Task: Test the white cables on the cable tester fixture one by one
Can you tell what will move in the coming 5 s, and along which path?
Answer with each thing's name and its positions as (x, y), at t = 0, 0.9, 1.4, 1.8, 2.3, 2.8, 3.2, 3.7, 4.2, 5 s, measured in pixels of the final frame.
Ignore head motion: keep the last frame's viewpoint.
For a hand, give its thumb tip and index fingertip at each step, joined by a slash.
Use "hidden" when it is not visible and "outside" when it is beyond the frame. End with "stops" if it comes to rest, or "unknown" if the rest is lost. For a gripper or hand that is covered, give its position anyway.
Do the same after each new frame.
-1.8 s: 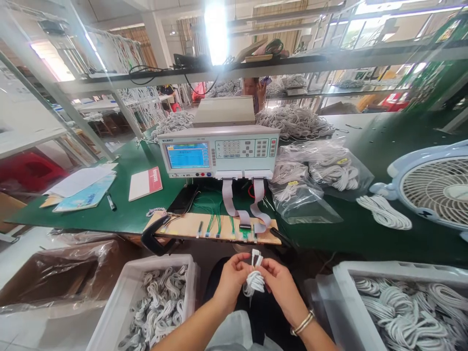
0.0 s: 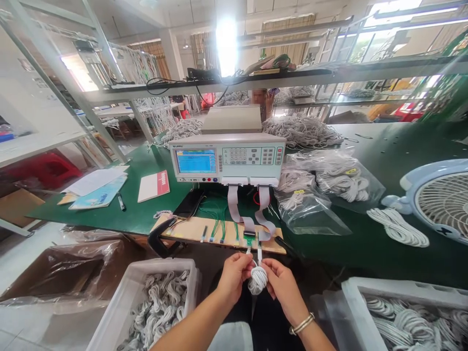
coiled white cable: (257, 280) (255, 273) (246, 291) hidden hidden hidden hidden hidden hidden hidden
coiled white cable: hidden hidden hidden hidden outside (260, 322) (247, 298) (266, 283) (263, 275) (260, 275)
coiled white cable: hidden hidden hidden hidden hidden (316, 329) (290, 296) (282, 306) (289, 304) (276, 295)
left hand: (251, 254)/(251, 262) (246, 242)/(255, 250) (260, 298)/(254, 267) unknown
right hand: (260, 263)/(258, 264) (252, 250)/(250, 253) (248, 284)/(248, 297) outside outside (284, 275)/(279, 282) (254, 283)/(249, 267) (262, 260)/(259, 260) (261, 260)/(257, 257) (261, 252)/(262, 261)

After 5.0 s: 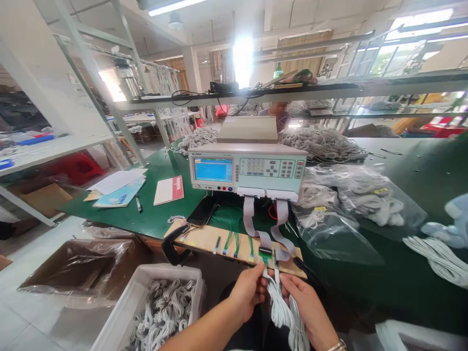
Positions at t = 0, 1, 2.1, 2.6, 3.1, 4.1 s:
coiled white cable: (297, 330) (266, 322) (278, 334) (278, 308) (276, 296) (275, 297)
left hand: (262, 262)/(273, 273) (238, 328)/(239, 316) (270, 305)/(270, 318) (273, 293)/(270, 291) (261, 273)/(260, 279) (261, 264)/(269, 275)
right hand: (280, 275)/(280, 286) (252, 310)/(248, 309) (281, 303)/(281, 305) (281, 289)/(277, 289) (277, 275)/(271, 274) (279, 278)/(274, 280)

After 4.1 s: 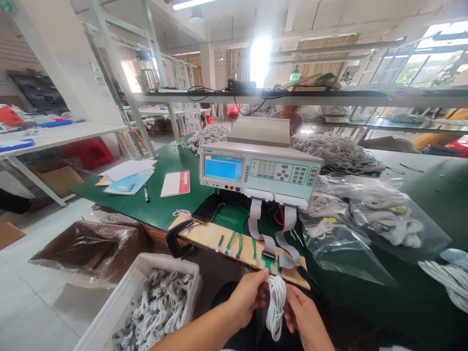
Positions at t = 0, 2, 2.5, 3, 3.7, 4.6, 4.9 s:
coiled white cable: hidden hidden hidden outside (281, 339) (279, 313) (278, 308)
coiled white cable: hidden hidden hidden outside outside (306, 346) (300, 335)

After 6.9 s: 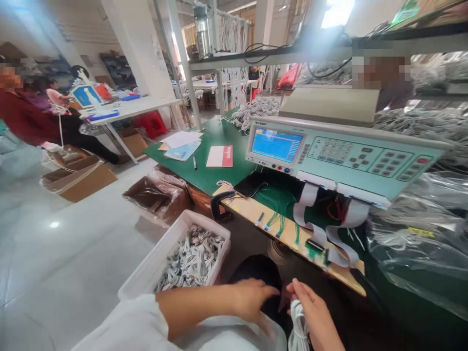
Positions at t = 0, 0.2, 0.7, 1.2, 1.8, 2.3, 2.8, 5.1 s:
coiled white cable: (298, 327) (289, 299) (302, 315) (318, 321) (327, 312) (323, 305) (323, 304) hidden
left hand: (282, 338)/(284, 296) (298, 297)/(298, 288) (310, 294)/(316, 310) (325, 307)/(317, 293) (310, 267)/(315, 291) (315, 283)/(310, 289) (321, 278)/(317, 282) unknown
right hand: (293, 281)/(288, 289) (304, 279)/(298, 276) (331, 303)/(328, 296) (336, 319)/(333, 310) (330, 284)/(317, 279) (333, 282)/(319, 275) (333, 297)/(326, 288) unknown

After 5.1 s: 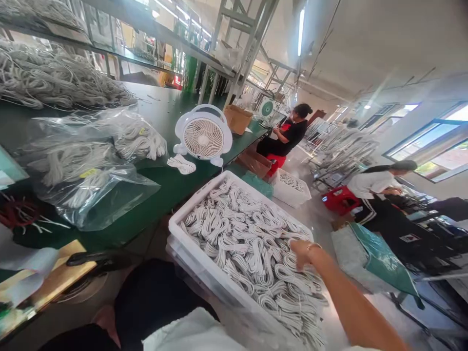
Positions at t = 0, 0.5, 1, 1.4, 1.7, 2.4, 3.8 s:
coiled white cable: hidden hidden (254, 229) (76, 328) outside (75, 344) (44, 335)
coiled white cable: hidden hidden hidden (117, 277) (96, 334) (105, 328) (86, 321)

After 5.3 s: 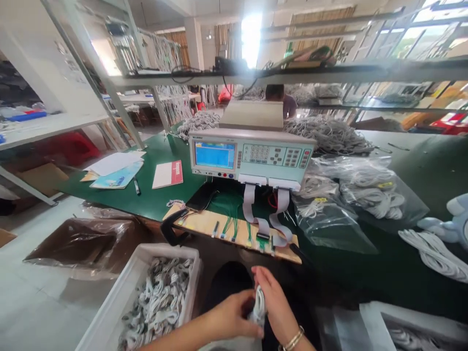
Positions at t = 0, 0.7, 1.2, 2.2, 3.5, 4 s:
coiled white cable: (258, 308) (271, 292) (274, 287) (271, 280) hidden hidden
left hand: (256, 332)/(257, 297) (272, 309)/(268, 273) (263, 266)/(264, 269) (260, 251)/(268, 260) unknown
right hand: (258, 270)/(252, 271) (275, 276)/(269, 274) (274, 265)/(267, 263) (273, 268)/(269, 265) unknown

